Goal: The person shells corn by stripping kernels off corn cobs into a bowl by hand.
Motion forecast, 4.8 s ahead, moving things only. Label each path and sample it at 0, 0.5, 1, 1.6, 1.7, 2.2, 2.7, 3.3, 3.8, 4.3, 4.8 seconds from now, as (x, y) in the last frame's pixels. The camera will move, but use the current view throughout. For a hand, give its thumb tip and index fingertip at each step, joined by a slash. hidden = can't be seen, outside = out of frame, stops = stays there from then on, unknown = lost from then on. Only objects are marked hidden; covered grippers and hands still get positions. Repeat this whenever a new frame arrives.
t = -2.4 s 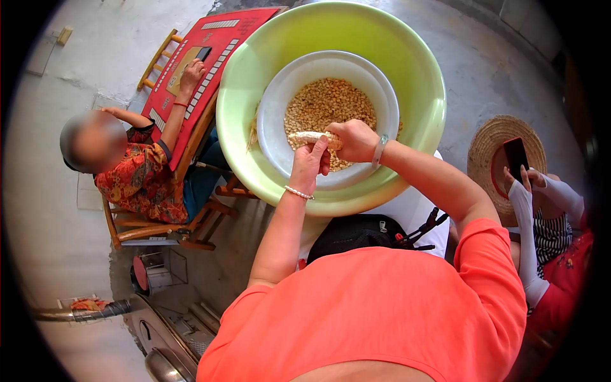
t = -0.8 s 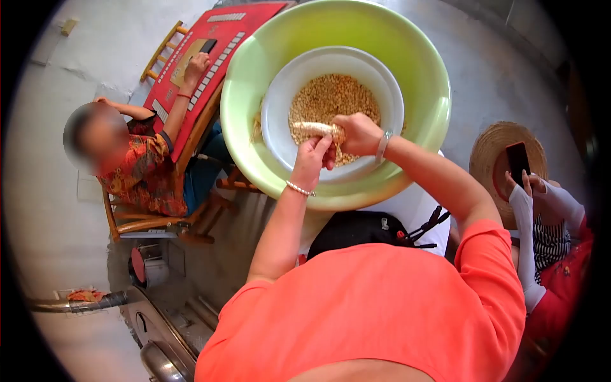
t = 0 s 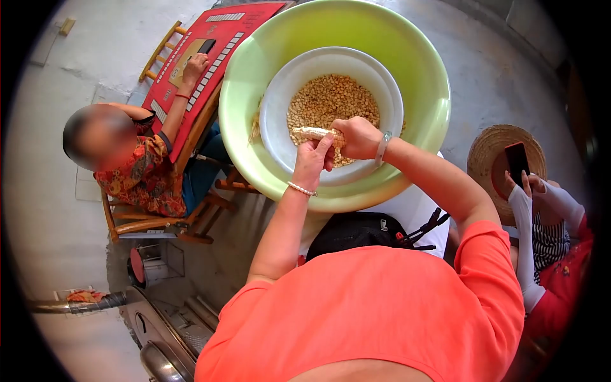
partly shelled corn cob: (321, 135) (320, 133) (321, 131) (319, 134) (320, 133) (321, 128) (321, 128) (339, 92) (351, 78) stops
left hand: (331, 134)/(332, 146) (328, 139)/(332, 150) (318, 140)/(323, 141) (307, 134)/(317, 141) (307, 134)/(318, 140) (308, 131)/(318, 135) (311, 131)/(317, 141) (321, 140)/(318, 136) (335, 146)/(338, 131) (341, 184)/(353, 166) (320, 181)/(326, 169)
right hand: (345, 146)/(339, 137) (342, 147)/(339, 138) (332, 146)/(331, 130) (336, 158)/(330, 144) (336, 158)/(330, 145) (336, 153)/(332, 145) (338, 153)/(333, 147) (336, 116)/(342, 111) (343, 100)/(349, 97) stops

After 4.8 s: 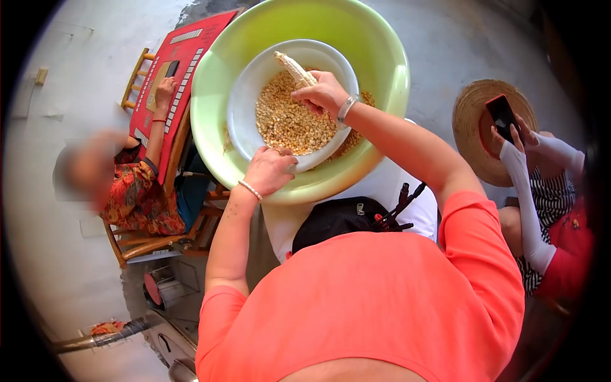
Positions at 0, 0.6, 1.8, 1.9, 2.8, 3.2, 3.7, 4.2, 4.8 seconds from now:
partly shelled corn cob: (297, 71) (280, 111) (283, 118) (284, 105) (340, 30) (338, 32) (283, 109) (271, 123) (274, 131)
white bowl of corn kernels: (292, 106) (293, 106) (293, 106) (293, 106) (291, 100) (286, 111) (290, 116) stops
left hand: (290, 175)/(294, 162) (278, 129)/(283, 133) (290, 136)/(295, 141) (308, 153)/(304, 143) (272, 145)/(269, 139) (290, 168)/(290, 162) (296, 187)/(298, 170) (276, 133)/(283, 142) (283, 130)/(289, 140)
right hand: (293, 94)/(301, 89) (297, 126)/(290, 110) (304, 129)/(302, 119) (303, 120)/(303, 110) (325, 52)/(334, 37) (321, 56)/(330, 44) (302, 125)/(299, 107) (290, 134)/(283, 119) (299, 140)/(293, 131)

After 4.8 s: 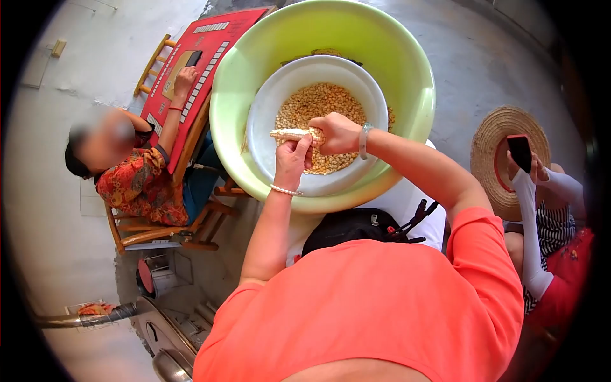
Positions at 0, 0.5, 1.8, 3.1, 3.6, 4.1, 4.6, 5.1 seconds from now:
partly shelled corn cob: (300, 135) (337, 59) (302, 142) (321, 138) (315, 144) stops
left hand: (309, 136)/(313, 146) (314, 143)/(317, 140) (291, 143)/(299, 141) (321, 141)/(327, 148) (327, 140)/(326, 155) (318, 139)/(323, 153) (301, 137)/(307, 149) (305, 137)/(313, 148)
right hand: (323, 148)/(318, 137) (334, 88)/(337, 84) (499, 73)/(471, 66) (341, 155)/(336, 140) (343, 167)/(329, 151) (338, 163)/(324, 146) (488, 97)/(505, 80) (560, 165)/(577, 176)

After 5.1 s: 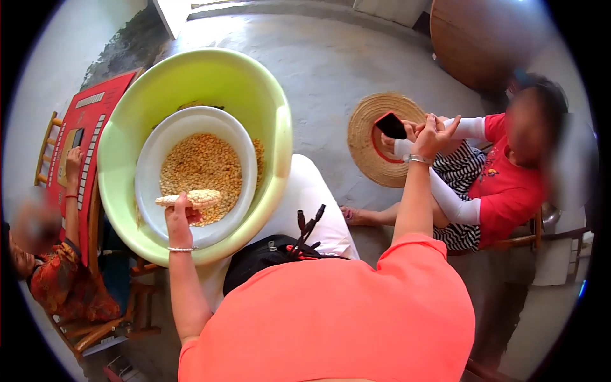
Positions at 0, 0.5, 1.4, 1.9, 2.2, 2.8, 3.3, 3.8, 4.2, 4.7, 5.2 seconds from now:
partly shelled corn cob: (189, 199) (191, 200) (203, 195) (187, 194) (184, 194) (190, 197) (184, 196) (185, 197) (191, 193) (176, 197) (174, 204)
left hand: (182, 193)/(192, 200) (185, 193)/(192, 205) (197, 191)/(203, 192) (170, 188)/(187, 183) (168, 190)/(181, 186) (180, 193)/(189, 185) (174, 193)/(183, 185) (175, 195)/(184, 186) (179, 190)/(191, 183) (177, 195)/(180, 184) (178, 205)/(184, 208)
right hand: (432, 115)/(457, 115) (314, 114)/(308, 106) (238, 164)/(231, 145) (389, 88)/(370, 78) (361, 111)/(345, 112) (328, 113)/(321, 109) (501, 132)/(479, 121) (442, 124)/(417, 131) (393, 107)/(386, 98) (201, 209)/(185, 173) (187, 213)/(188, 205)

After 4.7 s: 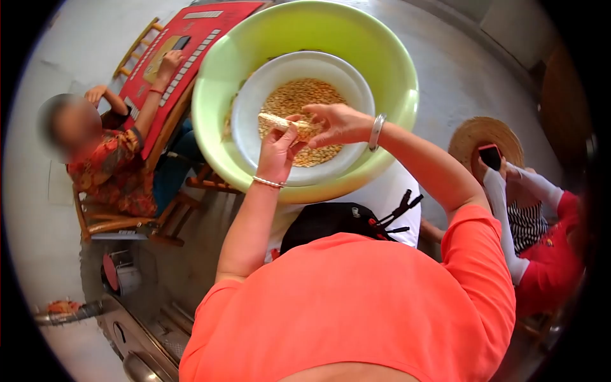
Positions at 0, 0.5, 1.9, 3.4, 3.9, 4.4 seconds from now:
partly shelled corn cob: (288, 125) (280, 132) (306, 117) (322, 118) (315, 116) (317, 113)
left hand: (292, 124)/(297, 115) (284, 134)/(287, 140) (313, 142)/(322, 131) (329, 136)/(330, 138) (317, 131)/(324, 134) (325, 132)/(328, 133)
right hand: (312, 146)/(306, 107) (293, 145)/(294, 138) (318, 117)/(310, 115) (329, 122)/(327, 129) (325, 119)/(322, 127) (326, 128)/(316, 133)

